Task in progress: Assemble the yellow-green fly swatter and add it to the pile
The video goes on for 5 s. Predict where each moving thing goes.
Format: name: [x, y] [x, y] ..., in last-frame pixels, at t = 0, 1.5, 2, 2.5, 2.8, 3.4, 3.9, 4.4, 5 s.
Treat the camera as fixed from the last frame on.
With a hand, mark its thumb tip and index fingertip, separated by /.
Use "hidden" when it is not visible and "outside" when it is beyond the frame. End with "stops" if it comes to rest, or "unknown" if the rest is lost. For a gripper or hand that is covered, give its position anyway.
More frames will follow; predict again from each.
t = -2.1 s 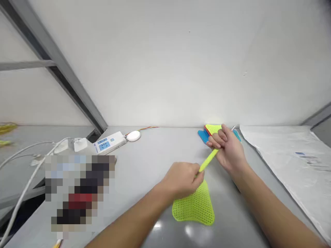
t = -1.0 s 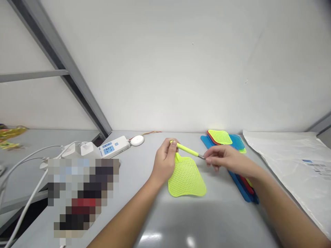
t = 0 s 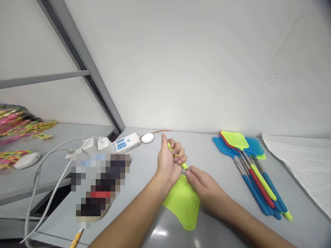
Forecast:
yellow-green mesh swatter head: [184, 203] [184, 203] [184, 203] [184, 203] [184, 203] [183, 199] [177, 199] [177, 196] [176, 196]
telescopic metal handle with yellow-green grip: [184, 165] [186, 158] [228, 148] [233, 151] [230, 154] [237, 162] [225, 164] stops
left hand: [164, 133]/[173, 148] [165, 139]/[170, 147] [203, 159]/[198, 168] [213, 175]/[206, 182] [215, 180]/[208, 188] [196, 177]/[188, 171] [191, 184]/[191, 179] [196, 180]/[195, 180] [194, 180]/[193, 180]
right hand: [186, 172]/[192, 184] [196, 167]/[193, 167] [243, 139]/[240, 140] [247, 133]/[239, 139] [242, 133]/[233, 141] [214, 153]/[215, 160] [205, 161]/[215, 170] [212, 156]/[215, 168] [211, 157]/[214, 168]

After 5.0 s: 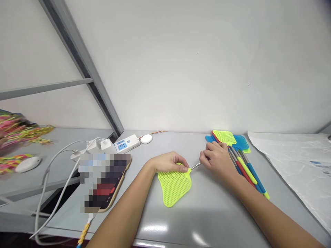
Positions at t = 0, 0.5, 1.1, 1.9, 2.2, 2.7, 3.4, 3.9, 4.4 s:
yellow-green mesh swatter head: [174, 186] [177, 189] [176, 186] [172, 137] [172, 137] [174, 137] [174, 132] [153, 124] [177, 128]
telescopic metal handle with yellow-green grip: [214, 156] [214, 160] [214, 162] [208, 162] [207, 165] [203, 166] [196, 170] [197, 173] [214, 187]
left hand: [189, 171]/[189, 172] [193, 173]/[192, 174] [192, 172]/[191, 173] [180, 140]/[187, 142] [183, 142]/[188, 143] [184, 143]/[190, 146] [185, 144]/[193, 150] [165, 133]/[172, 138] [191, 146]/[197, 152]
right hand: [203, 152]/[206, 161] [200, 153]/[207, 163] [198, 156]/[206, 164] [195, 157]/[198, 160] [195, 157]/[199, 166] [191, 156]/[193, 167] [187, 159]/[189, 166] [186, 163]/[193, 173] [192, 153]/[197, 169]

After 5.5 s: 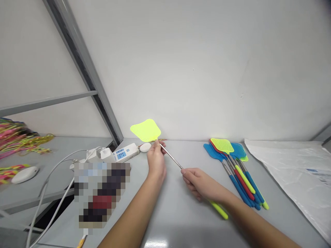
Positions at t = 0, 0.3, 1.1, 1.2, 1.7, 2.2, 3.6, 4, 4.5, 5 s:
yellow-green mesh swatter head: [146, 130] [134, 128] [130, 127] [129, 128] [123, 118] [94, 117] [39, 55] [63, 77] [47, 77] [68, 80]
telescopic metal handle with yellow-green grip: [210, 202] [213, 204] [208, 186] [209, 186] [207, 185] [215, 198] [228, 193] [208, 181] [202, 176] [196, 170]
left hand: [157, 139]/[162, 144] [144, 134]/[150, 138] [153, 139]/[160, 147] [151, 140]/[158, 147] [166, 148]/[174, 157] [137, 137]/[143, 146] [142, 127]/[154, 137] [184, 159]/[193, 168] [187, 157]/[192, 170] [174, 151]/[184, 159]
right hand: [183, 170]/[191, 183] [182, 174]/[191, 187] [186, 171]/[197, 184] [188, 172]/[199, 185] [189, 170]/[198, 185] [203, 194]/[217, 207] [219, 190]/[232, 202] [206, 183]/[213, 192] [200, 179]/[203, 183] [202, 179]/[210, 188]

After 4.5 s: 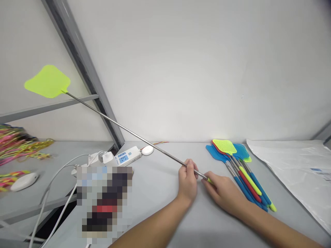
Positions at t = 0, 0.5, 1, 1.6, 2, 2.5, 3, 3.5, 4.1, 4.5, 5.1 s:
yellow-green mesh swatter head: [49, 81] [69, 84] [71, 87] [90, 66] [69, 79] [73, 86] [97, 79] [96, 106] [127, 107] [120, 119] [143, 137]
telescopic metal handle with yellow-green grip: [206, 178] [199, 172] [201, 173] [206, 173] [204, 175] [206, 177] [210, 177] [205, 178] [209, 178] stops
left hand: [190, 160]/[197, 173] [177, 153]/[187, 162] [163, 146]/[172, 153] [195, 159]/[202, 165] [168, 149]/[180, 153] [167, 148]/[178, 157] [200, 162]/[211, 173] [157, 146]/[170, 148] [195, 161]/[206, 174] [180, 154]/[195, 163] [173, 151]/[187, 161]
right hand: [205, 181]/[207, 185] [206, 181]/[214, 190] [207, 182]/[216, 190] [208, 180]/[216, 191] [208, 183]/[218, 191] [211, 185]/[220, 192] [211, 183]/[220, 190] [209, 185]/[219, 193] [211, 185]/[219, 191] stops

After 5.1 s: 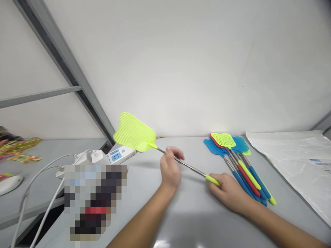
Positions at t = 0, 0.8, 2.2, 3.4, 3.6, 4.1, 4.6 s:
yellow-green mesh swatter head: [134, 133] [152, 136] [170, 144] [232, 135] [231, 135] [189, 146] [157, 159]
telescopic metal handle with yellow-green grip: [206, 176] [208, 174] [194, 187] [248, 163] [249, 162] [216, 167] [192, 165]
pile of multicolored fly swatters: [237, 164] [237, 164] [237, 164] [237, 164] [237, 164] [207, 170] [181, 169]
left hand: [168, 148]/[184, 158] [172, 148]/[178, 146] [172, 145]/[173, 146] [215, 174]/[217, 174] [219, 163]/[217, 157] [212, 178]/[214, 163] [184, 175]/[180, 156]
right hand: [211, 183]/[219, 190] [210, 180]/[220, 187] [202, 204]/[203, 216] [253, 168]/[250, 165] [247, 158]/[252, 156] [212, 180]/[207, 164] [194, 173]/[181, 159]

